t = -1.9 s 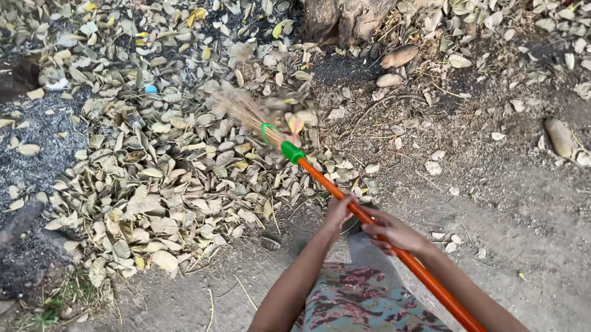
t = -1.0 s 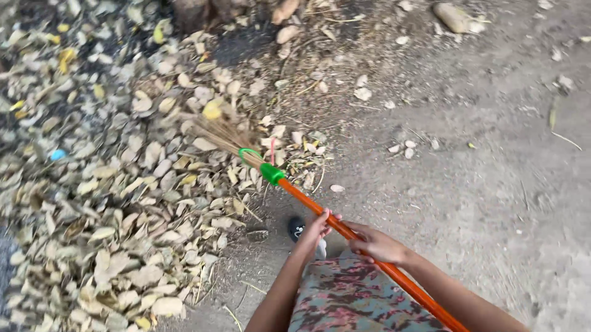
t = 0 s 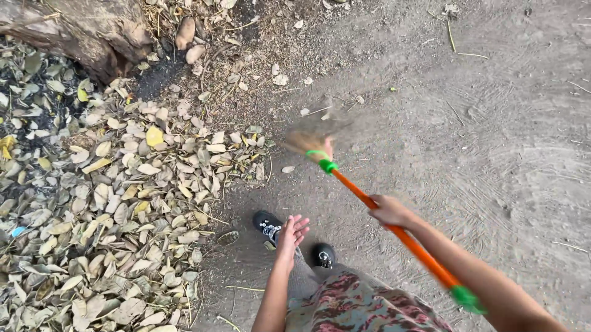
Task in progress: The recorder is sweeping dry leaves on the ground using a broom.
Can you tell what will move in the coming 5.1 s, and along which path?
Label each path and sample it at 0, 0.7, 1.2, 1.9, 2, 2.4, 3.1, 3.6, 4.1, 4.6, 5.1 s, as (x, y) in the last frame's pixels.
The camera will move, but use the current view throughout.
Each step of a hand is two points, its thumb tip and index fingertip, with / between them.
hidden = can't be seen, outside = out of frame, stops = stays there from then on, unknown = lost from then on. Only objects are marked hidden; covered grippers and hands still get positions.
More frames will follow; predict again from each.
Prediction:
orange-handled straw broom: (363, 197) (317, 232) (317, 207) (202, 228) (196, 231) (249, 205) (255, 244) (418, 303) outside outside outside
left hand: (291, 217)/(301, 216) (294, 229)/(300, 230) (332, 206)/(335, 205) (220, 226)/(225, 228) (224, 234)/(234, 236) (267, 202)/(272, 207) (265, 228)/(277, 235) (372, 251)/(380, 262) (441, 304)/(440, 312) (480, 262)/(478, 269) (586, 272)/(581, 279)
right hand: (370, 213)/(367, 203) (326, 249)/(319, 244) (338, 251)/(334, 228) (201, 259)/(201, 239) (201, 268)/(203, 249) (237, 238)/(239, 221) (258, 302)/(264, 274) outside outside outside outside

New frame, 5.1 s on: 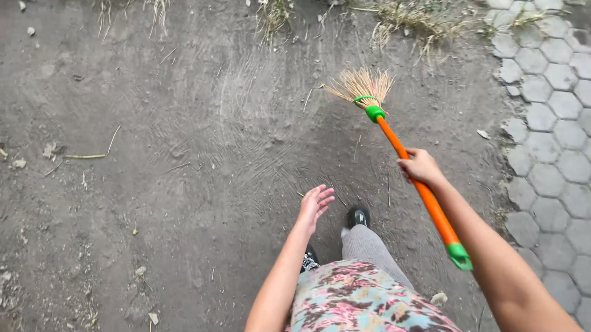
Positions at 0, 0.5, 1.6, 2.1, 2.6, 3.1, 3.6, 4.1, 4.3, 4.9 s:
orange-handled straw broom: (403, 155) (385, 133) (389, 77) (391, 135) (418, 166) (387, 232) (305, 229) (234, 225) (188, 235) (28, 253)
left hand: (318, 190)/(324, 187) (308, 171)/(313, 169) (341, 145)/(344, 142) (344, 167)/(355, 162) (374, 209)/(377, 200) (363, 254)/(364, 241) (279, 220)/(284, 221) (228, 211)/(237, 211) (189, 220)/(198, 217) (43, 235)/(60, 229)
right hand: (398, 162)/(397, 155) (414, 142)/(400, 138) (396, 83)/(398, 88) (406, 129)/(397, 138) (415, 175)/(421, 174) (397, 237)/(402, 232) (348, 222)/(336, 229) (276, 193)/(268, 196) (229, 206)/(225, 208) (52, 222)/(56, 224)

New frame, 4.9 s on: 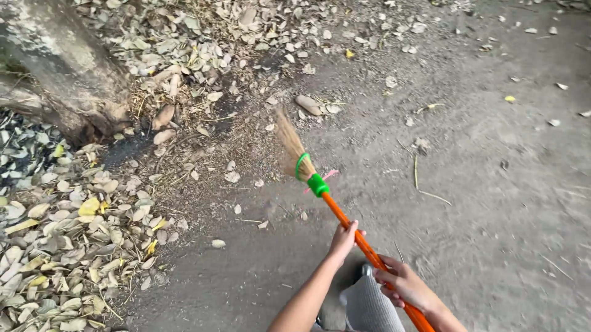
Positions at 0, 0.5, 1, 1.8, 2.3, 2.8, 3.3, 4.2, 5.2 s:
orange-handled straw broom: (344, 221) (386, 128) (392, 58) outside outside outside outside outside outside
left hand: (356, 220)/(359, 228) (360, 133)/(367, 138) (333, 96)/(340, 99) (253, 45)/(258, 46) (217, 15)/(222, 17) outside (186, 5)/(191, 7) outside (146, 5)/(152, 8)
right hand: (375, 273)/(370, 262) (406, 142)/(397, 142) (396, 68)/(397, 73) outside outside outside outside outside outside

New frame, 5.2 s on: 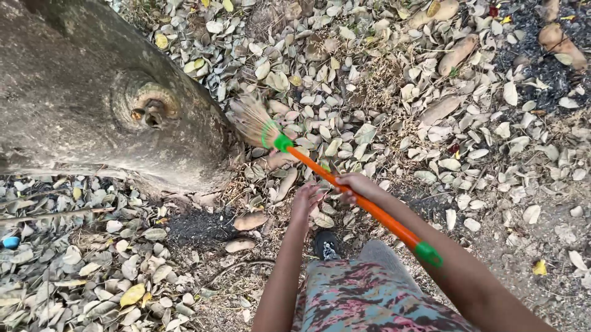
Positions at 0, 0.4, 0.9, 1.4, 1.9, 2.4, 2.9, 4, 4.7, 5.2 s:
orange-handled straw broom: (329, 178) (351, 196) (370, 203) (359, 179) (348, 172) (353, 146) (376, 114) (366, 177) (344, 176) (375, 217)
left hand: (307, 187)/(313, 182) (308, 195)/(316, 191) (315, 198)/(320, 194) (309, 192)/(310, 188) (328, 175)/(330, 174) (337, 156)/(340, 153) (344, 147)/(346, 144) (320, 176)/(325, 177) (307, 197)/(307, 192) (332, 197)/(336, 197)
right hand: (338, 181)/(335, 188) (369, 221)/(361, 204) (385, 225)/(379, 213) (362, 190)/(362, 191) (366, 189)/(359, 181) (366, 155)/(359, 155) (392, 127)/(380, 120) (382, 189)/(374, 186) (348, 184)/(344, 181) (385, 231)/(379, 220)

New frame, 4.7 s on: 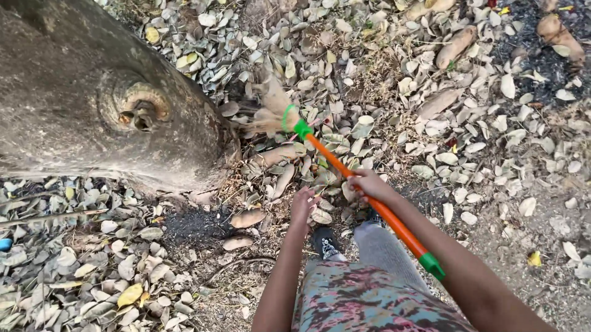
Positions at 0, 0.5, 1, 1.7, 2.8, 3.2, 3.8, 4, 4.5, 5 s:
orange-handled straw broom: (345, 172) (377, 213) (401, 219) (465, 249) (450, 263) (430, 259) (446, 258) (467, 258) (519, 291) (555, 245)
left hand: (307, 192)/(307, 187) (332, 193)/(337, 192) (349, 202)/(355, 202) (397, 226)/(409, 222) (399, 242)/(405, 239) (388, 238)/(396, 239) (415, 238)/(418, 236) (412, 237)/(418, 236) (392, 250)/(402, 247) (431, 247)/(433, 243)
right hand: (349, 180)/(345, 176) (388, 227)/(381, 216) (422, 246)/(410, 225) (509, 283)/(485, 258) (470, 274)/(453, 272) (455, 271)/(449, 276) (501, 289)/(474, 277) (488, 267)/(468, 259) (548, 305)/(516, 286) (572, 263)/(547, 242)

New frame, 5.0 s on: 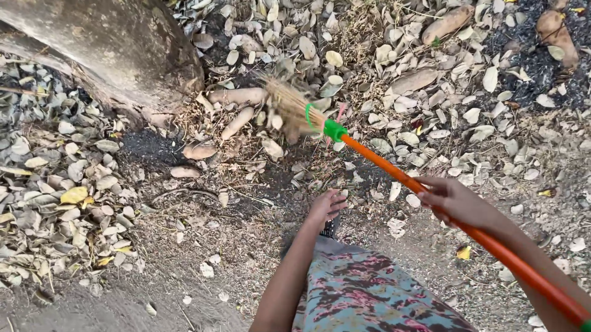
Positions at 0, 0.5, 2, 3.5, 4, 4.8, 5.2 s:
orange-handled straw broom: (410, 183) (392, 219) (391, 218) (236, 310) (337, 303) (420, 322) (389, 294)
left hand: (333, 191)/(339, 191) (337, 193)/(347, 201) (338, 185)/(351, 196) (217, 259)/(231, 255) (279, 277)/(291, 281) (363, 281)/(370, 282) (356, 275)/(363, 276)
right hand: (414, 198)/(409, 182) (396, 222)/(383, 221) (403, 224)/(387, 217) outside (337, 307)/(336, 311) outside/(419, 330) (388, 314)/(390, 287)

